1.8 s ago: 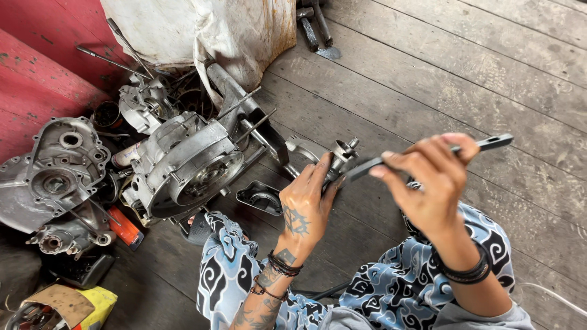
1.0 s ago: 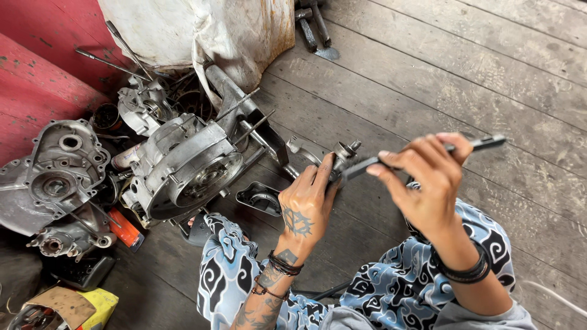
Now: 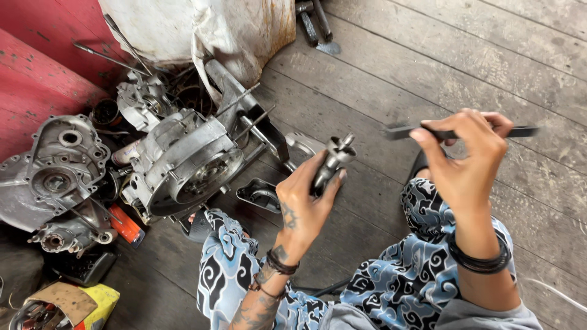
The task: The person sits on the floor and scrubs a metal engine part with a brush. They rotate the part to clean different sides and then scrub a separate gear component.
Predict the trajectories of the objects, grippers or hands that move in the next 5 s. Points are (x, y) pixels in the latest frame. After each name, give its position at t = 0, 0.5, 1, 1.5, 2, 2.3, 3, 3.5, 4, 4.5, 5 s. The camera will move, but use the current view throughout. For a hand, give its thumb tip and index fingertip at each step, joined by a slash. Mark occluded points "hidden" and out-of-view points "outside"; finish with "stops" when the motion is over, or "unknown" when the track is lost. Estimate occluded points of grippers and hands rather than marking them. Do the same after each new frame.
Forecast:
black wire brush: (460, 132) (411, 156) (414, 162) (437, 144) (434, 147) (420, 174) (430, 162) (428, 162) (448, 155) (453, 138) (398, 172)
metal shaft with toothed sector gear: (327, 167) (336, 173) (341, 180) (338, 182) (337, 191) (354, 207) (355, 203) (343, 192) (338, 183) (336, 186) (321, 183)
left hand: (343, 173)/(325, 152) (350, 179)/(339, 165) (355, 189)/(343, 170) (350, 191)/(340, 171) (345, 206)/(338, 182) (364, 218)/(360, 195) (361, 215)/(359, 194) (353, 199)/(346, 178) (346, 188)/(341, 169) (346, 194)/(340, 172) (306, 182)/(314, 170)
right hand: (413, 127)/(424, 131) (385, 158)/(391, 154) (406, 174)/(403, 157) (401, 167)/(416, 149) (393, 172)/(411, 155) (417, 191)/(404, 177) (403, 187)/(410, 180) (400, 190)/(407, 172) (389, 179)/(415, 164) (396, 151)/(420, 145) (367, 194)/(376, 182)

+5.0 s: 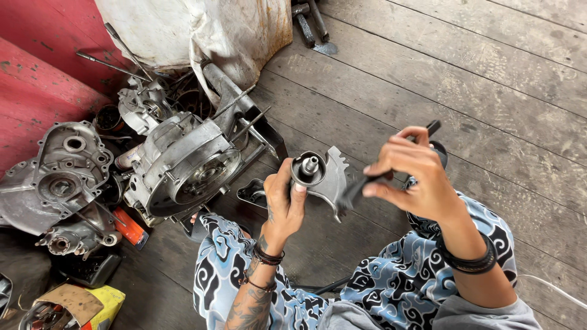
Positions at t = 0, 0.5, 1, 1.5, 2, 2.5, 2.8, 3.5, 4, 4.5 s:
black wire brush: (389, 168) (393, 157) (382, 176) (393, 166) (368, 204) (398, 164) (407, 159) (391, 178) (409, 160) (381, 187)
metal shaft with toothed sector gear: (314, 181) (332, 197) (332, 204) (327, 200) (318, 196) (326, 206) (321, 202) (314, 197) (320, 200) (313, 186)
left hand: (299, 180)/(307, 168) (315, 175)/(334, 167) (318, 179)/(334, 165) (311, 178)/(325, 169) (293, 180)/(312, 179) (307, 186)/(322, 189) (295, 183)/(317, 187) (292, 175)/(325, 170) (297, 180)/(332, 167) (292, 154)/(324, 155)
right hand: (359, 190)/(367, 178) (354, 195)/(366, 180) (342, 218)/(362, 200) (351, 196)/(374, 179) (334, 232)/(357, 213) (358, 185)/(382, 171) (365, 177)/(389, 165) (355, 202)/(377, 187) (371, 178)/(395, 167) (342, 224)/(351, 181)

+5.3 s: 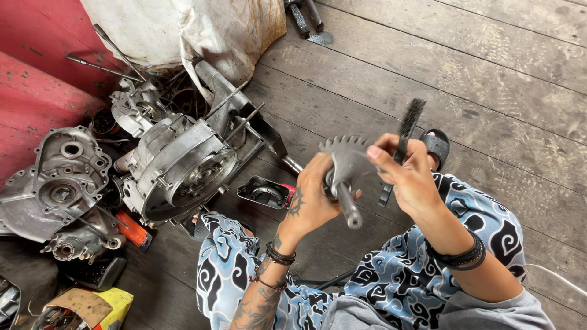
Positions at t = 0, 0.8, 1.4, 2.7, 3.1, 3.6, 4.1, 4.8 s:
black wire brush: (400, 152) (382, 189) (371, 161) (353, 129) (343, 147) (360, 129) (360, 141) (358, 153)
metal shaft with toothed sector gear: (341, 179) (337, 196) (330, 191) (316, 174) (318, 176) (320, 175) (322, 179) (320, 179)
left hand: (355, 193)/(347, 166) (362, 191)/(342, 202) (336, 194)/(322, 196) (322, 173)/(307, 190) (320, 172)/(303, 188) (319, 179)/(304, 192) (321, 176)/(307, 190) (320, 174)/(305, 191)
right hand: (367, 148)/(369, 159) (357, 199)/(361, 197) (347, 179)/(354, 178) (337, 145)/(341, 139) (332, 160)/(336, 154) (341, 144)/(347, 139) (345, 157)/(350, 150) (340, 164)/(346, 163)

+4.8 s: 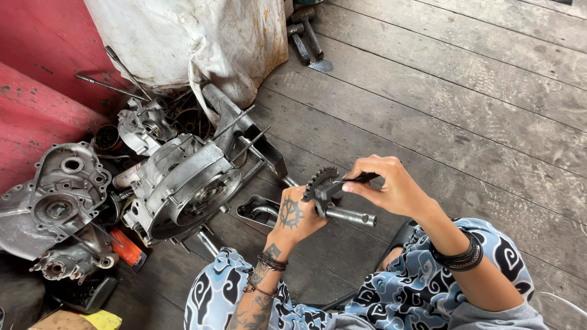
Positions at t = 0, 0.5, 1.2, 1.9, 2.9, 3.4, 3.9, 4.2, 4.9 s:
black wire brush: (361, 178) (368, 179) (368, 189) (390, 163) (372, 179) (370, 182) (370, 174) (363, 184) (362, 188)
metal shaft with toothed sector gear: (325, 202) (329, 204) (312, 197) (309, 193) (320, 202) (319, 203) (325, 203) (325, 205) (329, 206)
left hand: (324, 196)/(310, 213) (330, 204)/(313, 218) (336, 197)/(335, 183) (331, 193)/(320, 205) (335, 195)/(323, 209) (331, 206)/(316, 216) (333, 207)/(316, 217) (336, 202)/(320, 212) (342, 209)/(329, 209)
right hand: (344, 188)/(350, 187) (350, 190)/(356, 189) (348, 194)/(356, 196) (365, 160)/(369, 163) (346, 181)/(354, 182) (343, 183)/(352, 186) (349, 174)/(354, 177) (340, 184)/(347, 186) (339, 191)/(346, 193)

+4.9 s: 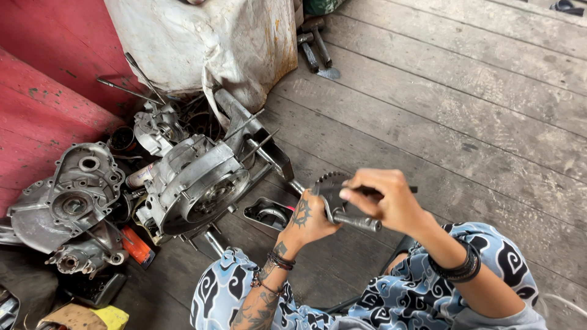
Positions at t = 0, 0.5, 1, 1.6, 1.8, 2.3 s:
black wire brush: (367, 190) (369, 177) (369, 175) (368, 187) (373, 181) (381, 178)
metal shaft with toothed sector gear: (334, 207) (337, 215) (338, 219) (336, 212) (337, 213) (333, 211)
left hand: (347, 210)/(334, 210) (339, 215)/(324, 225) (334, 219)/(324, 224) (332, 216)/(317, 220) (332, 217)/(320, 223) (339, 207)/(324, 219)
right hand: (344, 192)/(351, 194) (353, 187)/(357, 187) (352, 199)/(359, 194) (350, 200)/(356, 196) (355, 199)/(360, 196) (361, 186)/(368, 186)

